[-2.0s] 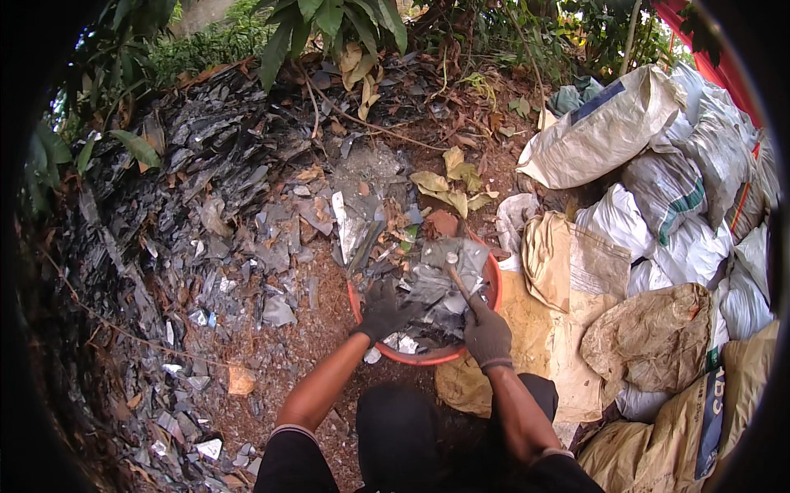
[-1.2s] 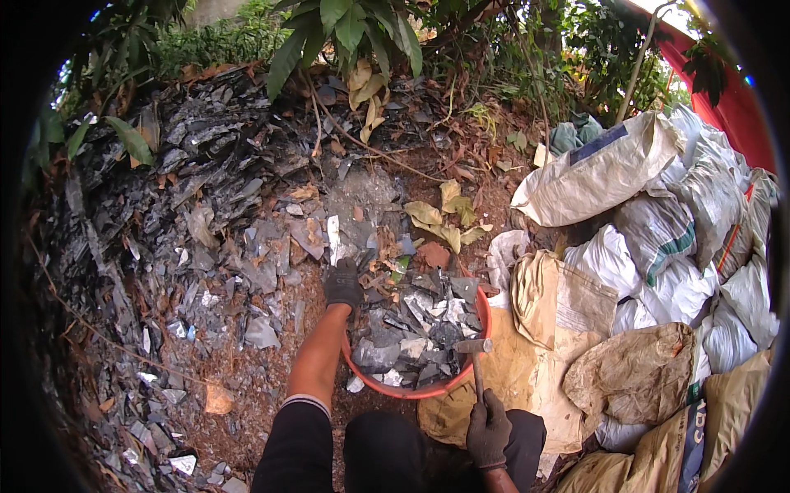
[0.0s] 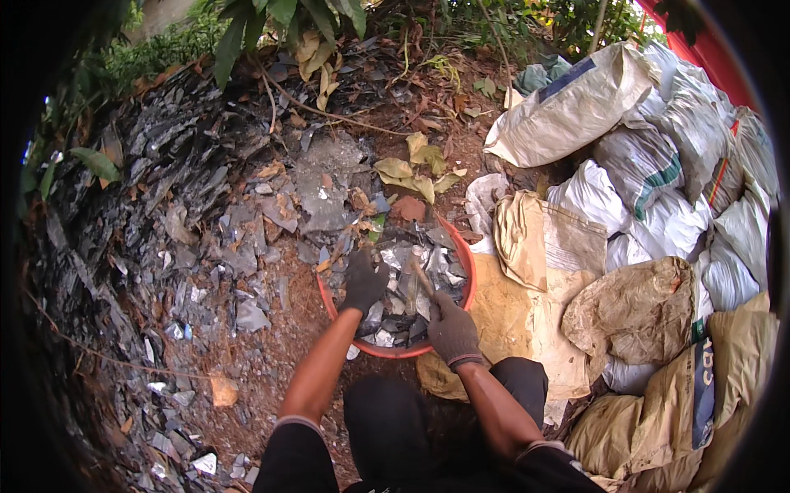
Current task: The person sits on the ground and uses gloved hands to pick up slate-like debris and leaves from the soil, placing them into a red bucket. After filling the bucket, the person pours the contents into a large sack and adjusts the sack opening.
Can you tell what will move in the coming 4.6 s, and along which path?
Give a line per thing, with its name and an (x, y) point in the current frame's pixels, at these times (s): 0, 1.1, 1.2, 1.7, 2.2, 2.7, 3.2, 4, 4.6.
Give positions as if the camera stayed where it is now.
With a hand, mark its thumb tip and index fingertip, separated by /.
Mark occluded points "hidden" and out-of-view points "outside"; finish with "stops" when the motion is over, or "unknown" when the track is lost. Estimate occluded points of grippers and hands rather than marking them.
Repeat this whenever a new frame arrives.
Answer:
small hammer: (425, 283) (485, 278) (462, 277) (438, 259) (478, 241) (484, 290) (453, 296) (487, 367) (475, 356)
flat grey slate shard: hidden (334, 244) (334, 244) (334, 244) (334, 244) (319, 240) (348, 253) hidden hidden
small pale slate shard: (352, 352) (352, 352) (352, 352) (352, 352) (352, 352) (352, 352) (352, 352) (352, 352) (322, 325)
left hand: (385, 265)/(374, 255) (407, 247)/(401, 231) (398, 256)/(396, 236) (394, 269)/(394, 236) (409, 263)/(389, 229) (334, 245)/(320, 246) (370, 268)/(354, 262) (338, 352)/(334, 346) (319, 343)/(316, 330)
right hand: (437, 311)/(440, 300) (493, 321)/(501, 304) (469, 322)/(477, 302) (446, 300)/(450, 280) (483, 275)/(487, 262) (488, 325)/(493, 314) (456, 329)/(460, 312) (471, 395)/(467, 401) (424, 417)/(425, 415)

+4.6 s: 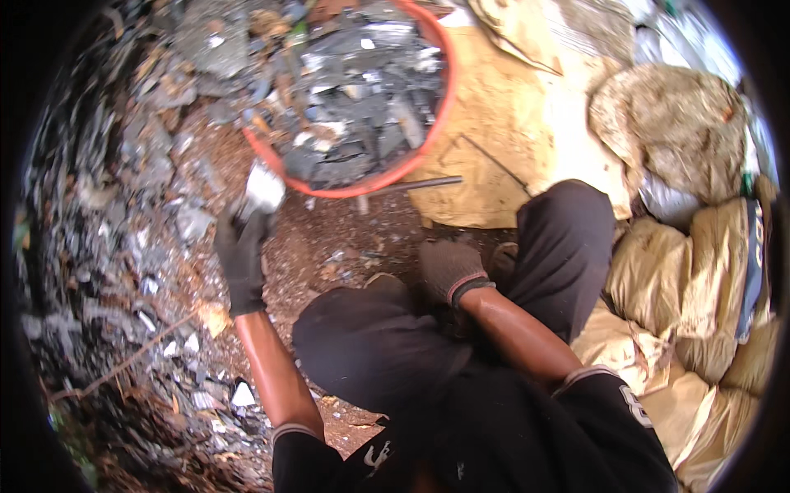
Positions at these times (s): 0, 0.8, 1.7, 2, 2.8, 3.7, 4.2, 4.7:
tan paper sack with white lining: (516, 31) (516, 31) (516, 31) (516, 31) (516, 31) (524, 10) (640, 56) (727, 366)
small pale slate shard: (263, 189) (300, 165) hidden hidden hidden hidden hidden hidden
narrow grey slate shard: hidden (422, 120) (393, 123) hidden hidden hidden hidden hidden
left hand: (264, 214)/(257, 199) (337, 289)/(330, 278) (561, 67)/(549, 27) (477, 22)/outside (419, 93)/(427, 67) (471, 108)/(476, 62) (584, 30)/outside (708, 274)/(667, 224)
right hand: (433, 260)/(435, 256) (417, 165)/(423, 152) (638, 163)/(631, 159) (598, 166)/(594, 162) (607, 207)/(612, 201) (490, 47)/(509, 20) unknown

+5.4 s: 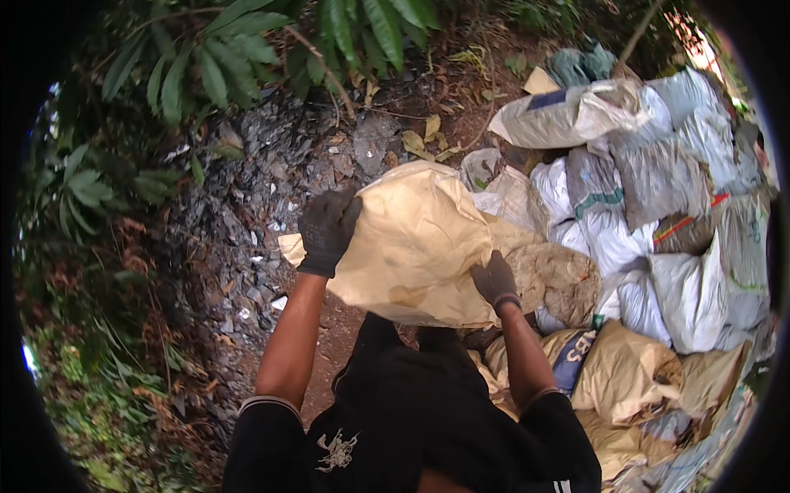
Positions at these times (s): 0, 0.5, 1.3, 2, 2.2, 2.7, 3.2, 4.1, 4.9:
tan paper sack with white lining: (407, 246) (389, 204) (411, 244) (408, 248) (416, 235) (461, 256) (504, 293) (474, 273) (472, 304)
left hand: (353, 202)/(344, 184) (381, 307)/(369, 273) (395, 247)/(402, 240) (395, 244)/(379, 225) (407, 243)/(396, 222) (432, 248)/(423, 211) (503, 334)/(501, 320) (480, 373)/(469, 342) (459, 381)/(451, 355)
right hand: (476, 270)/(487, 262) (449, 217)/(441, 214) (400, 262)/(407, 253) (445, 227)/(451, 209) (445, 209)/(444, 194) (504, 165)/(503, 170) (572, 229)/(571, 231) (527, 267)/(521, 271) (522, 288)/(527, 284)

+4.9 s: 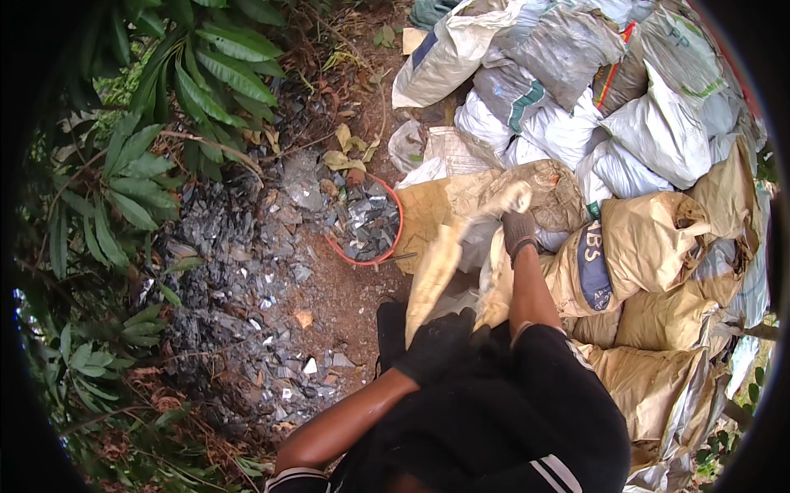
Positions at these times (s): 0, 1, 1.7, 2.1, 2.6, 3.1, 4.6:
tan paper sack with white lining: (467, 265) (452, 245) (421, 195) (448, 245) (437, 252) (419, 240) (445, 221)
left hand: (485, 341)/(466, 322) (378, 314)/(368, 304) (371, 185)/(366, 174) (387, 271)/(396, 261) (404, 294)/(380, 232) (389, 236)/(388, 240) (314, 255)/(373, 241)
right hand: (504, 224)/(506, 218) (523, 262)/(511, 253) (454, 240)/(489, 210) (500, 225)/(490, 213) (472, 192)/(462, 184) (446, 247)/(460, 231) (546, 187)/(526, 185)

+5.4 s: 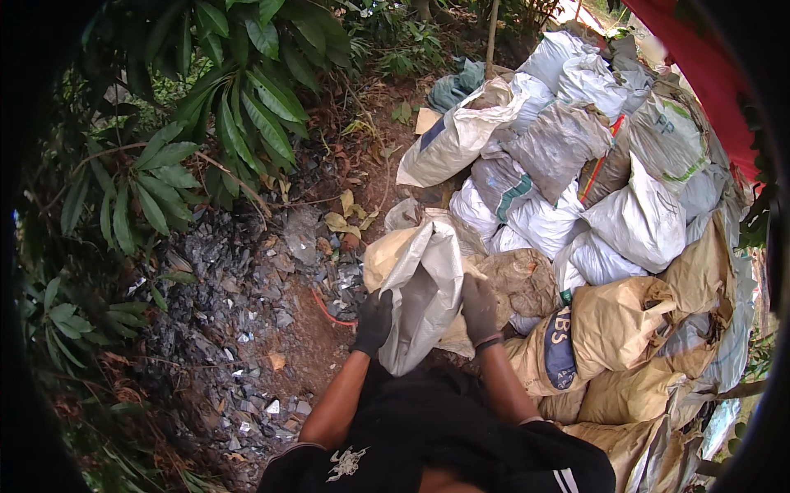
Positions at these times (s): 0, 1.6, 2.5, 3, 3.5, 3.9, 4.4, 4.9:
tan paper sack with white lining: (420, 290) (423, 287) (396, 290) (391, 308) (405, 300) (392, 316) (376, 361) (285, 373)
left hand: (387, 292)/(389, 291) (382, 275)/(383, 270) (381, 291)/(384, 301) (296, 315)/(322, 321) (402, 334)/(382, 297) (342, 296)/(332, 281) (352, 353)/(344, 340) (281, 388)/(262, 381)
right hand: (467, 277)/(464, 287) (459, 291)/(460, 283) (427, 296)/(439, 287) (478, 262)/(468, 271) (425, 221)/(434, 217) (411, 356)/(422, 351) (418, 328)/(415, 333) (404, 343)/(405, 347)

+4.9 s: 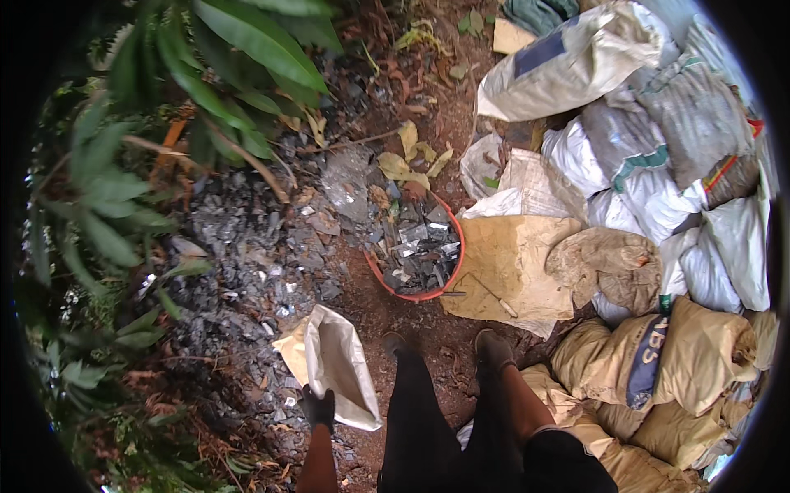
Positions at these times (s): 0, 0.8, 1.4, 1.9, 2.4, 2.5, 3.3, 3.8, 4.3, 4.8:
red plastic basin: (415, 250) (418, 251) (416, 252) (417, 252) (413, 263) (414, 268) (418, 278) (420, 279) (429, 285) (434, 291)
tan paper sack with white lining: (331, 366) (341, 335) stops
sprig of yellow leaves: (413, 160) (413, 160) (413, 160) (413, 160) (413, 160) (413, 160) (389, 197) (383, 204) (387, 200) (390, 223)
left hand: (328, 395)/(304, 385) (377, 270)/(378, 274) (379, 271)/(383, 274) (384, 272)/(388, 277) (393, 290)/(396, 298) (403, 305)/(406, 312) (416, 322)/(413, 321) (419, 324)/(418, 327) (431, 328)/(432, 334) (444, 344)/(445, 344)
right hand: (479, 336)/(480, 340) (468, 270)/(469, 274) (460, 282)/(461, 279) (492, 258)/(490, 264) (478, 269)/(475, 280) (485, 275)/(482, 285) (492, 273)/(492, 279) (494, 264)/(492, 275) (498, 267)/(500, 271) (499, 268)/(501, 269)

